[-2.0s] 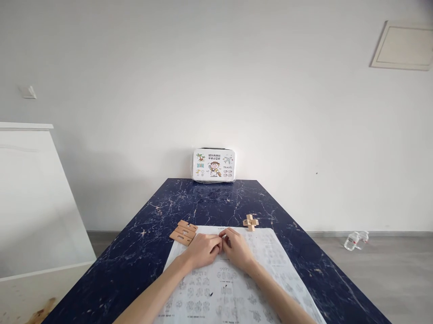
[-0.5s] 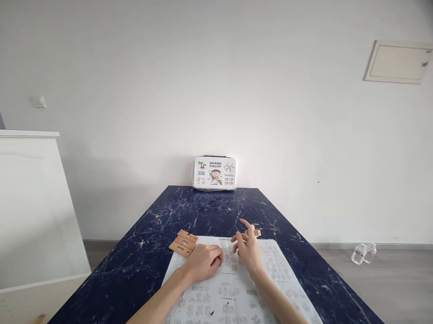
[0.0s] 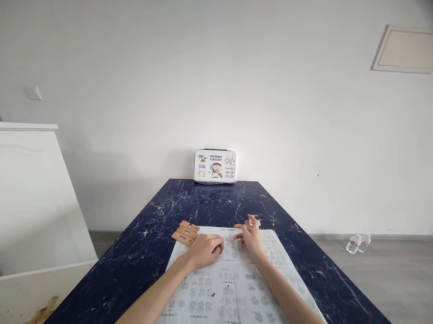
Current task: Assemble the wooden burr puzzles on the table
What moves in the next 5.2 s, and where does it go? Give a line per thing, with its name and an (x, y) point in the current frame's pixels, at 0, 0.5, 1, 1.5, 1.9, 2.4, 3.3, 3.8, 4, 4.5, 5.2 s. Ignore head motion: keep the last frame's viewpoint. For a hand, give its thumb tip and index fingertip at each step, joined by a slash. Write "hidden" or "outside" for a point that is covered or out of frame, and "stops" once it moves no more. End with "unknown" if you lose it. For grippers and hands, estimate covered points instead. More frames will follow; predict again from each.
light wooden block burr puzzle: (253, 222) (252, 222) (232, 224) (225, 231) (222, 229) (221, 224) (222, 226) (223, 228) (222, 229) (221, 229) (224, 231)
left hand: (216, 248)/(221, 254) (217, 248)/(222, 255) (216, 238)/(221, 243) (230, 239)/(230, 227) (231, 242)/(225, 218) (226, 229)/(225, 220) (226, 229)/(228, 229) (221, 223)/(221, 240) (220, 222)/(220, 240) (218, 219)/(222, 235) (225, 228)/(220, 240)
right hand: (240, 225)/(248, 215) (239, 224)/(246, 217) (232, 226)/(232, 224) (235, 229)/(232, 231) (232, 225)/(230, 230) (230, 227)/(228, 226) (229, 228)/(234, 242) (227, 231)/(231, 242) (227, 232)/(229, 241) (226, 233)/(224, 232) (220, 244)/(222, 221)

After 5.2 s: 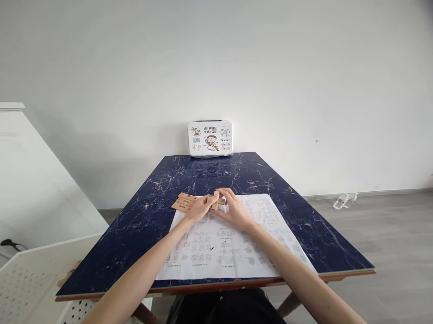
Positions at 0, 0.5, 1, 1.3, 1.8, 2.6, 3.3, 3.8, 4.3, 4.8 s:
light wooden block burr puzzle: (216, 199) (213, 198) (212, 192) (213, 192) (215, 200) (219, 209) (216, 208) (206, 206) (197, 204) (197, 204)
left hand: (218, 196)/(214, 207) (210, 189)/(213, 200) (218, 198)/(212, 187) (220, 201)/(213, 187) (223, 207)/(218, 194) (228, 220)/(224, 204) (220, 216)/(222, 198) (211, 207)/(217, 200) (223, 222)/(233, 201) (223, 221)/(232, 202)
right hand: (213, 210)/(215, 190) (216, 205)/(219, 190) (212, 217)/(216, 202) (223, 195)/(221, 189) (224, 194)/(222, 194) (238, 186)/(234, 191) (223, 203)/(221, 200) (227, 201)/(224, 200) (222, 211)/(222, 218) (221, 212)/(220, 218)

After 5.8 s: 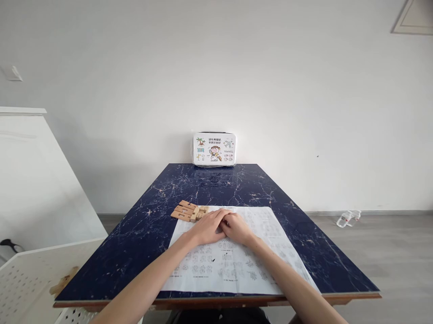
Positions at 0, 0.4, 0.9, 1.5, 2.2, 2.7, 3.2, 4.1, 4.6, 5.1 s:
left hand: (226, 231)/(235, 213) (225, 232)/(235, 214) (226, 232)/(235, 214) (226, 232)/(235, 214) (226, 232)/(235, 214) (225, 233)/(235, 213) (197, 195)/(201, 196) (192, 197)/(191, 205) stops

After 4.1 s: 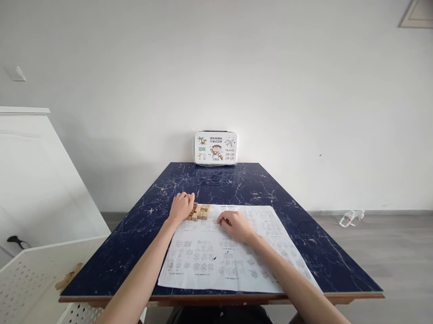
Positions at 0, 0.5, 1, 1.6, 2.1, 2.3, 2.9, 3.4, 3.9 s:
left hand: (193, 196)/(192, 203) (192, 196)/(191, 203) (190, 195)/(189, 202) (190, 194)/(188, 207) (191, 193)/(187, 209) (192, 193)/(188, 210) (194, 197)/(187, 211) (194, 195)/(189, 209) (192, 193)/(189, 207)

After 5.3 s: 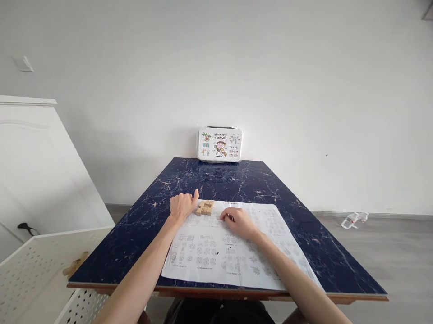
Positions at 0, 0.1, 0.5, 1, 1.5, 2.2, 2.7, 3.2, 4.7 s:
flat slotted wooden piece: hidden hidden hidden hidden (221, 209) (240, 201) (239, 202) (238, 203) (237, 195)
left hand: (197, 191)/(190, 204) (196, 190)/(190, 203) (198, 189)/(194, 203) (216, 199)/(214, 218) (216, 193)/(221, 204) unknown
right hand: (228, 218)/(221, 222) (228, 218)/(221, 222) (228, 218)/(221, 221) (217, 228)/(217, 226) (227, 203)/(227, 212) (247, 193)/(248, 202) (245, 193)/(246, 202) stops

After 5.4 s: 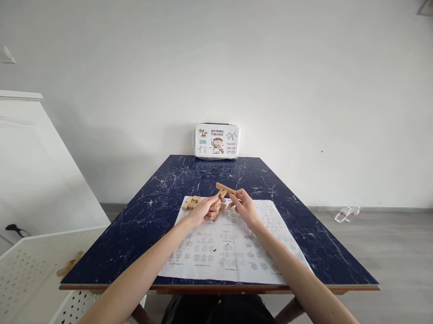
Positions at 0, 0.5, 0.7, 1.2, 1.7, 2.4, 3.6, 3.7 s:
flat slotted wooden piece: (227, 189) (226, 191) (226, 191) (222, 196) (222, 197) (226, 192) (219, 196) (219, 196)
left hand: (220, 195)/(225, 204) (219, 195)/(220, 204) (219, 196)/(218, 205) (219, 195)/(216, 205) (214, 191)/(211, 206) (220, 196)/(219, 203) unknown
right hand: (231, 195)/(235, 199) (231, 197)/(233, 200) (230, 197)/(233, 201) (226, 202)/(230, 204) (226, 203)/(228, 206) (230, 200)/(227, 204) (225, 206)/(221, 206) (225, 206)/(221, 207)

